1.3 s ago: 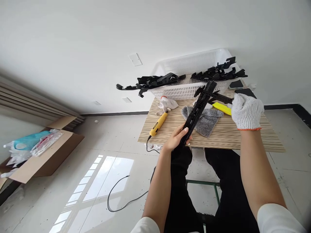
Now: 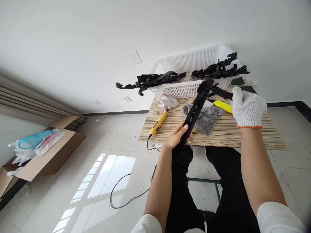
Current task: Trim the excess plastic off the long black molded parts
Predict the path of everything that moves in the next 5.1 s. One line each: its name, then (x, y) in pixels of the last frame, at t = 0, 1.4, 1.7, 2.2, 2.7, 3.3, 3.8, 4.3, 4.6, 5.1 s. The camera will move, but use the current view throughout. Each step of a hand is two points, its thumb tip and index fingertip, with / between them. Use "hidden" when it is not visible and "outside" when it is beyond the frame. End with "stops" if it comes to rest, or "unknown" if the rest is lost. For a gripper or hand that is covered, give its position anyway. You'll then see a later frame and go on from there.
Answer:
long black molded plastic part: (194, 113) (199, 112) (199, 112) (200, 111) (198, 111) (197, 111) (195, 112) (193, 113) (193, 111) (187, 106)
black caliper: (221, 93) (229, 87) (231, 88) (234, 90) (230, 90) (222, 93) (218, 96) (199, 98) (187, 99) (202, 92)
left hand: (189, 125)/(193, 125) (190, 127)/(191, 131) (190, 127)/(191, 132) (191, 127)/(191, 132) (190, 126)/(191, 130) (190, 126)/(192, 129) (189, 125)/(190, 130) (189, 123)/(190, 128) (195, 133)/(197, 127) (194, 132)/(197, 125)
right hand: (236, 87)/(231, 101) (246, 83)/(242, 101) unknown

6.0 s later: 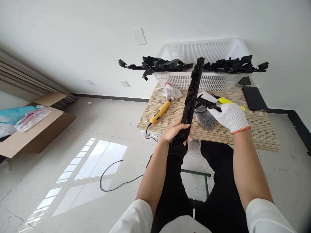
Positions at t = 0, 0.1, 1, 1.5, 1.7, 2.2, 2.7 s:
black caliper: (206, 104) (206, 103) (205, 104) (205, 99) (200, 96) (197, 101) (201, 101)
right hand: (208, 109)/(215, 114) (207, 109)/(214, 113) (203, 108)/(213, 109) (203, 104)/(212, 104) (200, 102)/(206, 101) (204, 103)/(213, 99) (206, 104)/(217, 101)

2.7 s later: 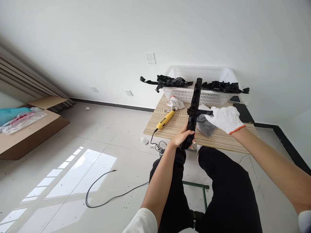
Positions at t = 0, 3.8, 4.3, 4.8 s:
long black molded plastic part: (193, 111) (201, 110) stops
right hand: (206, 115)/(214, 112) (197, 120)/(198, 125) stops

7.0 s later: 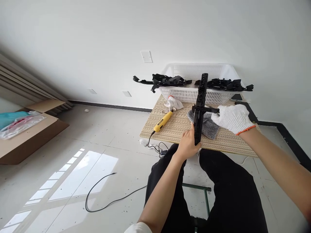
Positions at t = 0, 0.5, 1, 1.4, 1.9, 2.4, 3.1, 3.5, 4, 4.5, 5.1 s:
black caliper: (208, 109) (210, 109) (211, 109) (213, 109) (214, 108) (215, 110) (214, 113) (214, 111) (215, 111) (208, 120) (208, 118)
right hand: (213, 112)/(221, 112) (212, 112)/(225, 110) (215, 112)/(227, 108) (213, 113)/(226, 103) (217, 113)/(224, 99) (220, 113)/(224, 103) (216, 117)/(225, 111) (215, 116)/(225, 110) (221, 114)/(226, 110) (213, 120)/(218, 119) (211, 121)/(214, 119)

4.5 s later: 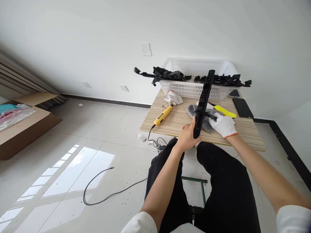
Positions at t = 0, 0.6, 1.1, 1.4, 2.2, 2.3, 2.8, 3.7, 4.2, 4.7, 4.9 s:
black caliper: (208, 115) (207, 114) (207, 112) (207, 112) (208, 111) (208, 111) (208, 111) (210, 107) stops
right hand: (213, 116)/(217, 115) (211, 117)/(214, 115) (211, 116)/(215, 114) (211, 116)/(214, 114) (211, 115)/(215, 115) (211, 115)/(215, 115) (212, 115)/(215, 117) (215, 111)/(221, 109) (212, 112)/(221, 111) (216, 109)/(223, 108) (215, 109)/(222, 109)

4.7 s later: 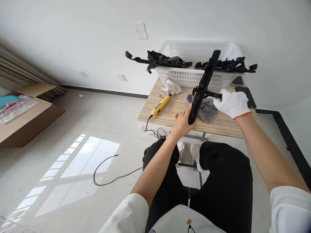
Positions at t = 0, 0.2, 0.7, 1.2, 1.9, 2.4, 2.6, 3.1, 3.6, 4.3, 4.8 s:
long black molded plastic part: (203, 87) (201, 87) (188, 83) (200, 85) (199, 81) (202, 80) (199, 81) (205, 82) (205, 84) (203, 84) (203, 86)
black caliper: (210, 94) (209, 94) (207, 103) (202, 111) (207, 104) (206, 105) (203, 110) (207, 108) (207, 104) (207, 103) (210, 102)
left hand: (193, 123)/(192, 105) (193, 123)/(192, 105) (194, 116)/(186, 103) (192, 118)/(188, 111) (194, 110)/(192, 107) (195, 109)/(192, 99) (193, 110)/(191, 95) (195, 110)/(195, 102) (196, 111)/(192, 106) (193, 111)/(192, 107) (193, 112)/(192, 108)
right hand: (215, 98)/(223, 98) (214, 98)/(222, 98) (207, 110)/(210, 113) (206, 115)/(209, 117) (207, 109)/(212, 114) (208, 110)/(211, 109) (206, 113)/(206, 108) (205, 108)/(208, 107) (208, 106)/(212, 105) (208, 106)/(213, 106) (210, 105)/(213, 107)

